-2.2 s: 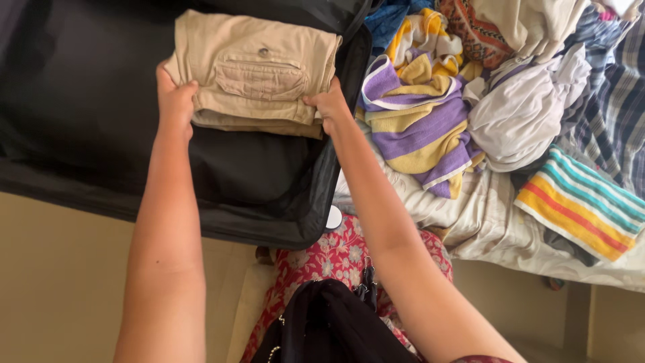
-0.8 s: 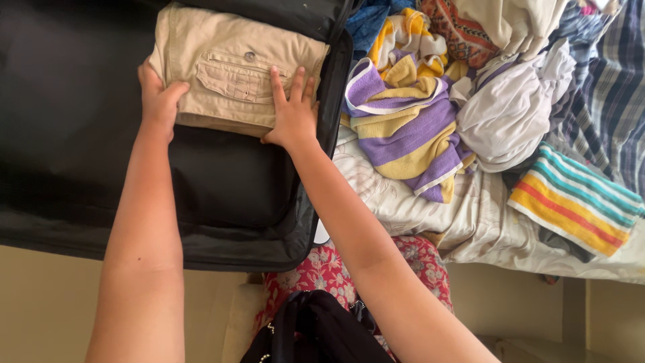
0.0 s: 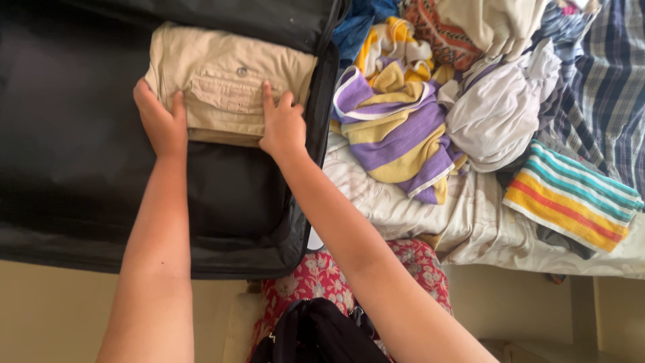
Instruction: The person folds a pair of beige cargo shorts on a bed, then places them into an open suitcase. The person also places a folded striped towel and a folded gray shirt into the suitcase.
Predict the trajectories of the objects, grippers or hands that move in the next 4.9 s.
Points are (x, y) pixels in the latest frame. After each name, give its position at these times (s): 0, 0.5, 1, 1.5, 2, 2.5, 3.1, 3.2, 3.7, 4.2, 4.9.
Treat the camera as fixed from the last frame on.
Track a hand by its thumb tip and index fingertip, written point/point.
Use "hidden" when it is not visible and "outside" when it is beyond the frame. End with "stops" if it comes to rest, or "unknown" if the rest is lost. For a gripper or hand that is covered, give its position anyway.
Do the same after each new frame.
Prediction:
beige cargo shorts: (231, 84) (230, 81) (224, 83) (256, 124) stops
folded striped towel: (572, 196) (572, 196) (572, 196) (572, 196) (572, 196) (572, 196) (559, 206) (561, 208) (562, 241) (512, 261) (282, 238)
left hand: (178, 94)/(145, 75) (247, 110)/(234, 70) (242, 113)/(238, 72) (378, 201)/(394, 160) (472, 253)/(500, 217) (501, 242)/(526, 211) (514, 203)/(498, 190) (513, 204)/(501, 197) (516, 221)/(512, 207) (442, 249)/(441, 223) (178, 236)/(170, 216)
right hand: (267, 141)/(266, 81) (265, 135)/(265, 77) (269, 134)/(268, 92) (422, 212)/(418, 172) (498, 262)/(509, 227) (532, 249)/(547, 220) (594, 228)/(601, 225) (593, 230)/(598, 228) (590, 272)/(587, 260) (551, 296)/(536, 270) (366, 242)/(367, 208)

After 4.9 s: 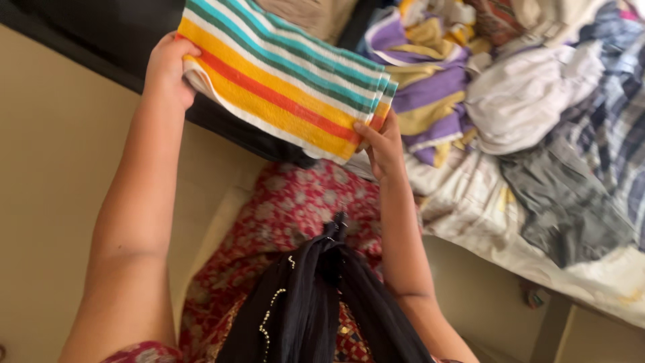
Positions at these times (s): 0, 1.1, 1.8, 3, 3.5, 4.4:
folded striped towel: (285, 76) (238, 56) (223, 61) (226, 59) (231, 73) (231, 73)
left hand: (194, 50)/(194, 32) (174, 30)/(157, 20) (245, 79)/(235, 27) (223, 37)/(206, 3) (362, 97)/(384, 60) (460, 220)/(487, 209)
right hand: (356, 125)/(369, 101) (287, 88)/(316, 33) (276, 126)/(279, 75) (263, 116)/(269, 60) (410, 140)/(425, 95) (475, 246)/(499, 225)

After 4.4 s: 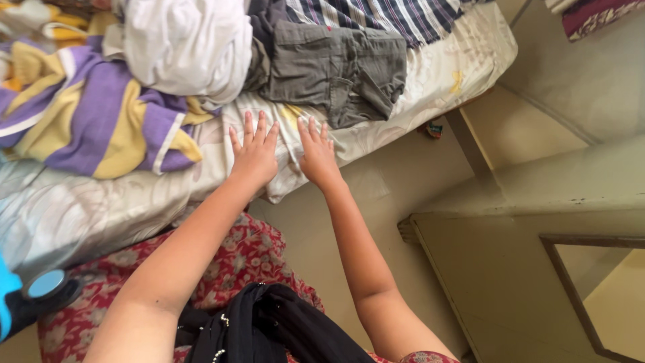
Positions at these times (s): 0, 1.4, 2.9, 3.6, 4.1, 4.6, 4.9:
folded gray shirt: (338, 73) (339, 83) (78, 162) (74, 169) (97, 149) (149, 163) (165, 176)
left hand: (270, 156)/(275, 123) (293, 90)/(290, 85) (137, 248)/(143, 234) (67, 238)/(76, 230) (128, 235)/(134, 219) (46, 184)/(93, 168) (98, 161)/(116, 167)
right hand: (309, 156)/(300, 120) (382, 102)/(389, 92) (116, 87)/(80, 44) (160, 214)/(196, 195) (175, 198)/(168, 193) (235, 194)/(242, 175) (251, 191)/(245, 186)

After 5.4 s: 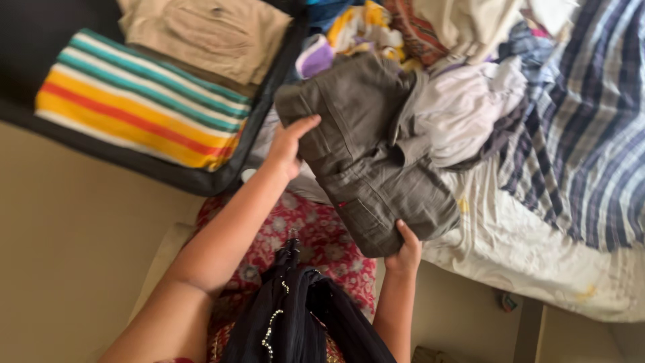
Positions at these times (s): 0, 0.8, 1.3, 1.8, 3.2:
folded gray shirt: (365, 153) (169, 106) (163, 116) (162, 115) (157, 118)
left hand: (316, 119)/(311, 107) (73, 97)/(88, 95) (78, 112)/(64, 134) (88, 116)/(53, 127) (192, 130)/(147, 92)
right hand: (400, 223)/(405, 207) (252, 134)/(261, 115) (238, 154)/(257, 133) (243, 143)/(289, 86) (223, 150)/(248, 106)

